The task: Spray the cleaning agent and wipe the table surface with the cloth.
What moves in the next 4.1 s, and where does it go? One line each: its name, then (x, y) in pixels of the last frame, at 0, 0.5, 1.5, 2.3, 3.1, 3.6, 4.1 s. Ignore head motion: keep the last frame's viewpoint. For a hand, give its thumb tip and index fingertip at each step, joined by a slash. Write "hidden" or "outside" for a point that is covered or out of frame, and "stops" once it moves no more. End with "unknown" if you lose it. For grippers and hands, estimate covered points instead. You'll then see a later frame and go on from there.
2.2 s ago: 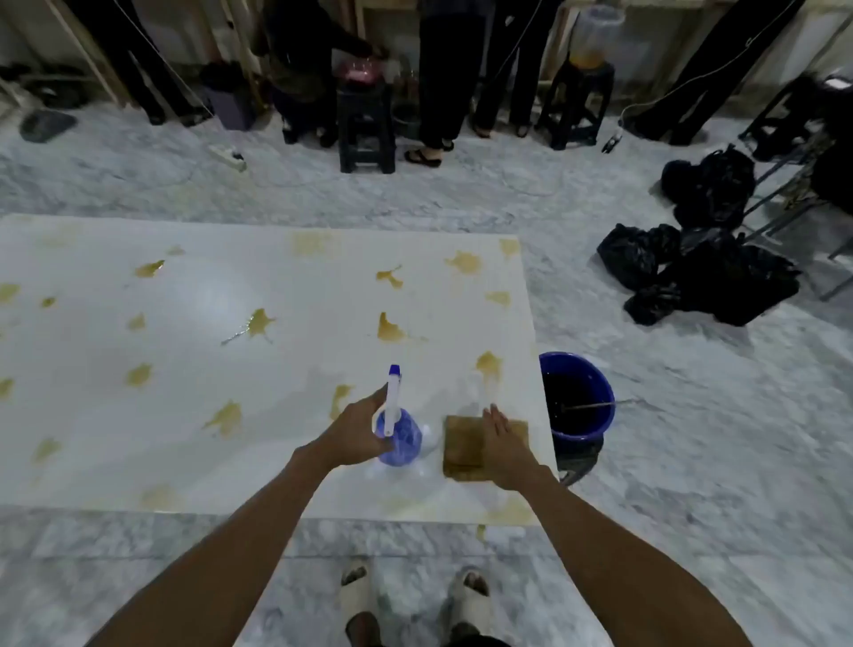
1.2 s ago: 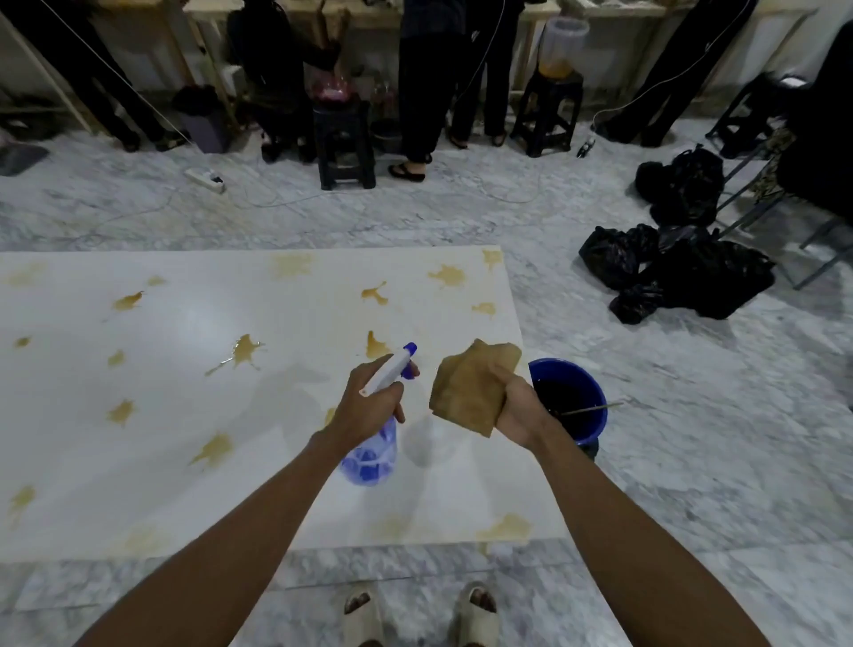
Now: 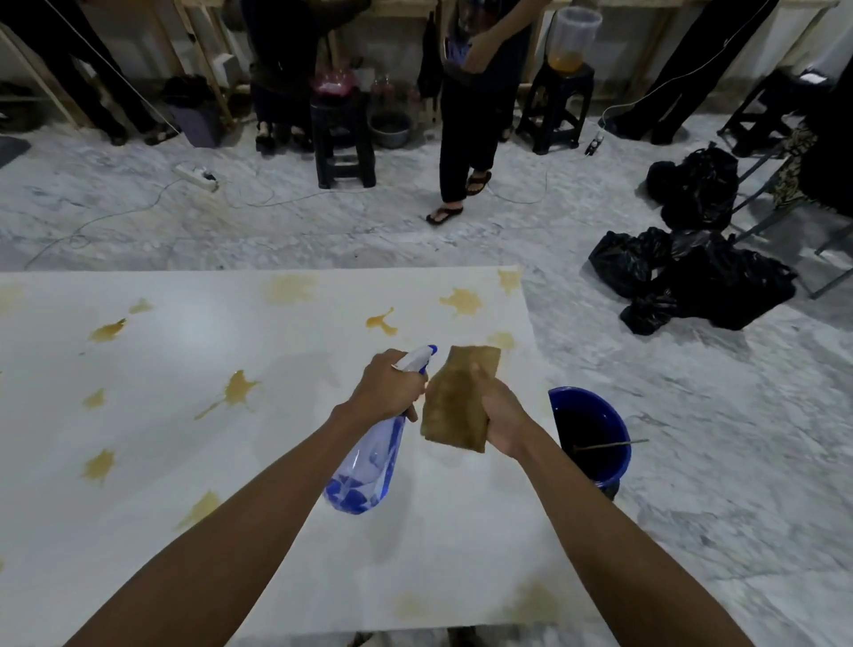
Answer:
blue spray bottle with white trigger head: (373, 447) (412, 381) (392, 561) (338, 401) (292, 602) (287, 442) (290, 414)
folded tan cloth: (460, 398) (480, 287) (481, 494) (420, 293) (435, 547) (417, 348) (386, 315)
left hand: (424, 371)/(423, 386) (434, 319)/(437, 327) (430, 483)/(426, 495) (357, 346)/(360, 352) (337, 515)/(337, 532) (320, 373)/(320, 385) (309, 361)/(317, 364)
right hand: (467, 362)/(446, 380) (472, 308)/(458, 282) (454, 518)/(449, 477) (401, 300)/(411, 281) (408, 571)/(408, 528) (407, 325)/(406, 328) (367, 332)/(374, 310)

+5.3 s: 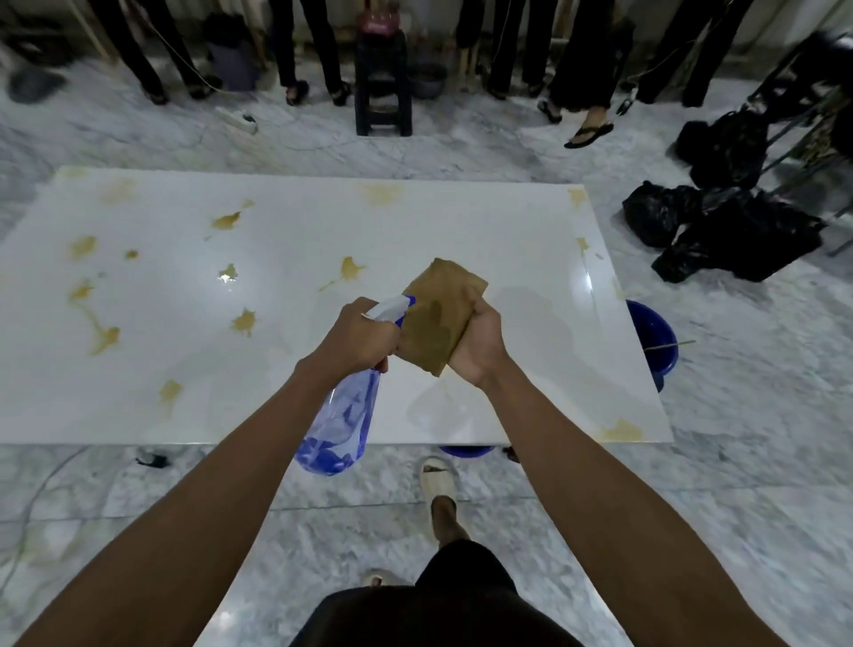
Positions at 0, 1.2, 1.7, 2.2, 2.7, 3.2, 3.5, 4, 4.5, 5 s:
blue spray bottle with white trigger head: (349, 403) (365, 291) (329, 402) (275, 329) (261, 256) (236, 310) (212, 381) (195, 329) (165, 290) (74, 377)
folded tan cloth: (439, 315) (440, 245) (434, 391) (400, 267) (367, 207) (356, 283) (339, 366) (325, 281) (293, 211) (242, 348)
left hand: (380, 341)/(386, 344) (386, 237)/(387, 248) (366, 337)/(364, 352) (306, 265)/(317, 276) (284, 207)/(286, 220) (268, 256)/(271, 270) (253, 323)/(254, 334) (228, 268)/(237, 282) (181, 245)/(196, 250) (116, 312)/(132, 323)
right hand: (467, 289)/(428, 294) (422, 261)/(423, 245) (411, 409)/(413, 383) (395, 244)/(388, 260) (350, 220)/(352, 205) (334, 303)/(340, 279) (315, 394)/(320, 361) (322, 252)/(324, 266) (276, 228)/(283, 214) (209, 376)/(230, 349)

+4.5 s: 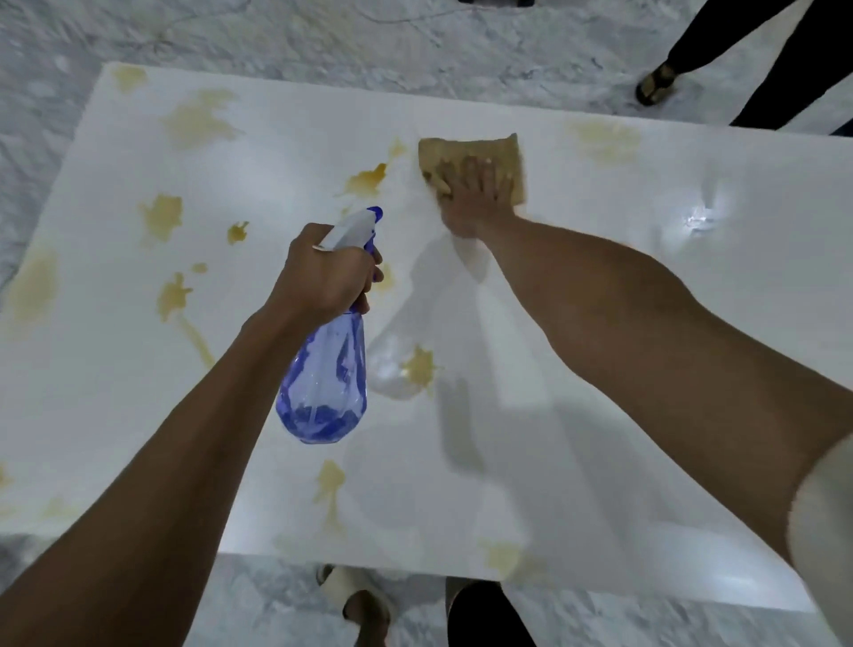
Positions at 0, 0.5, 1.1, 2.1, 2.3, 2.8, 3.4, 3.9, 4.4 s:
blue spray bottle with white trigger head: (331, 350) (229, 547) (239, 409) (190, 442) (94, 571) outside (67, 417) (170, 295) (63, 466)
folded tan cloth: (472, 171) (427, 423) (428, 296) (366, 358) (338, 426) (176, 422) (260, 284) (375, 161) (297, 359)
left hand: (354, 271)/(369, 271) (290, 445)/(306, 443) (292, 303)/(308, 316) (236, 355)/(250, 361) (163, 473)/(201, 454) outside (111, 290)/(141, 304) (195, 210)/(209, 224) (107, 381)/(136, 376)
right hand: (445, 200)/(450, 173) (385, 467)/(402, 414) (449, 250)/(415, 266) (326, 384)/(335, 340) (307, 430)/(330, 410) (209, 401)/(177, 369) (258, 223)/(242, 254) (344, 194)/(351, 166) (263, 398)/(271, 352)

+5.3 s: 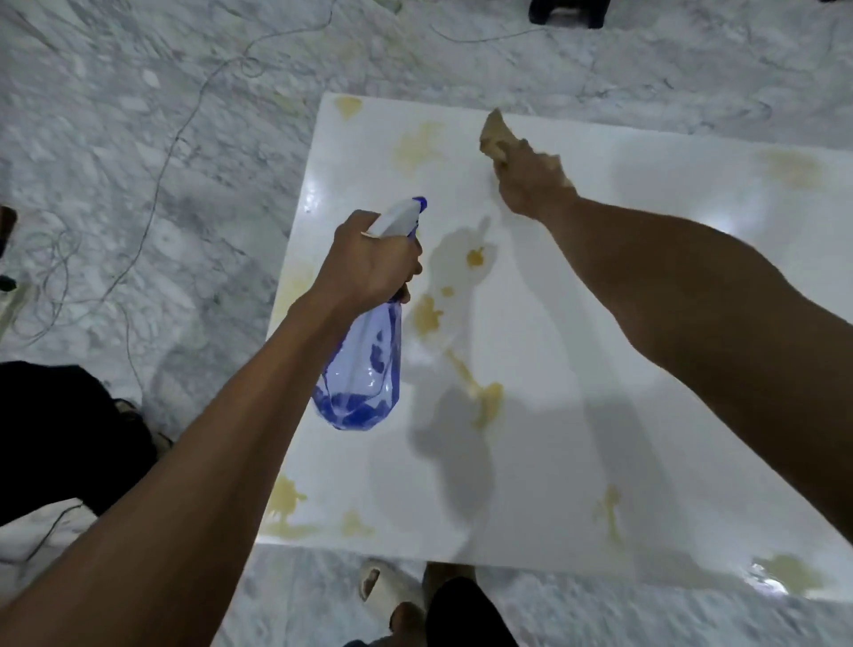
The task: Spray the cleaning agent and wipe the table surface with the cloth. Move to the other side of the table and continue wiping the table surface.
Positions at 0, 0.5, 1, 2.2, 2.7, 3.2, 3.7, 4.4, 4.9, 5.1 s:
blue spray bottle with white trigger head: (364, 340) (339, 418) (292, 579) (341, 294) (302, 305) (229, 464) (181, 558) (215, 345) (101, 565) (66, 614)
folded tan cloth: (517, 151) (500, 297) (468, 466) (464, 202) (440, 176) (419, 348) (410, 424) (395, 197) (353, 455) (343, 474)
left hand: (403, 252)/(408, 260) (390, 335)/(401, 334) (356, 495)/(384, 473) (383, 194)/(383, 207) (331, 221)/(336, 235) (278, 365)/(290, 369) (242, 448)/(246, 453) (250, 260)/(258, 270) (179, 453)/(174, 483) (142, 504)/(148, 525)
right hand: (503, 169)/(506, 155) (469, 324)/(476, 286) (457, 471)/(462, 454) (471, 155)/(454, 180) (408, 201)/(413, 171) (378, 374)/(391, 334) (409, 399)/(403, 394) (364, 223)/(372, 194) (317, 490)/(327, 445) (308, 481)/(321, 446)

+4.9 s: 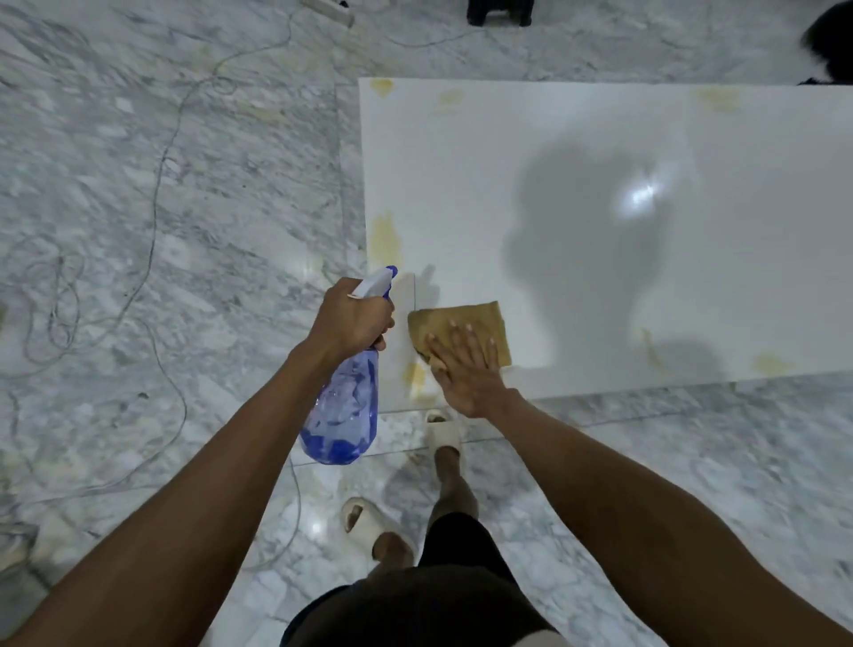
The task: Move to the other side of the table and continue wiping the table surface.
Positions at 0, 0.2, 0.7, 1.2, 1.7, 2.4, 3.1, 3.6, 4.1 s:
blue spray bottle with white trigger head: (345, 384) (336, 412) (278, 408) (237, 378) (274, 218) (247, 155) (283, 263) (260, 413) (259, 531)
folded tan cloth: (458, 335) (463, 338) (438, 247) (366, 215) (357, 181) (385, 43) (386, 161) (392, 277) (401, 378)
left hand: (381, 302)/(387, 317) (375, 328)/(382, 341) (348, 277)/(349, 306) (283, 250)/(272, 266) (310, 107)/(305, 142) (270, 91)/(276, 104) (304, 197)/(311, 208) (286, 341)/(294, 347) (296, 456)/(310, 444)
right hand: (437, 365)/(434, 335) (443, 343)/(437, 328) (496, 201)/(441, 195) (442, 155)/(361, 162) (380, 128)/(348, 155) (357, 59)/(365, 39) (359, 177)/(361, 157) (360, 294)/(366, 268) (367, 401)/(379, 362)

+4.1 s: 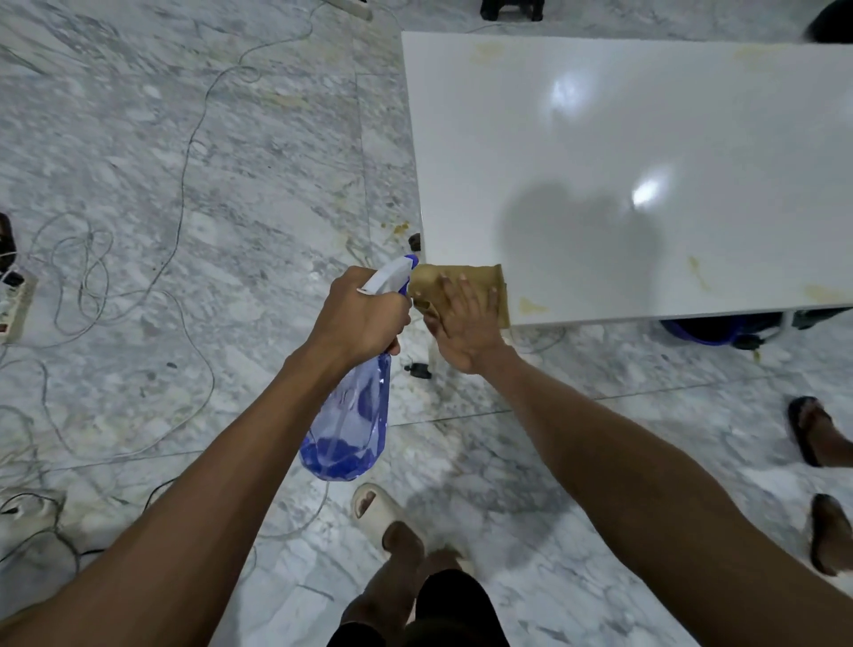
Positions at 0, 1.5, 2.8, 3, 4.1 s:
blue spray bottle with white trigger head: (353, 391) (285, 198) (288, 123) (299, 136) (333, 283)
folded tan cloth: (460, 295) (392, 87) (418, 53) (416, 53) (430, 158)
left hand: (393, 311)/(396, 317) (346, 73)/(342, 101) (302, 61)/(305, 78) (314, 65)/(316, 89) (355, 222)/(359, 223)
right hand: (428, 314)/(435, 283) (447, 19)/(390, 44) (399, 37)/(423, 28) (401, 41)/(424, 25) (413, 149)/(437, 121)

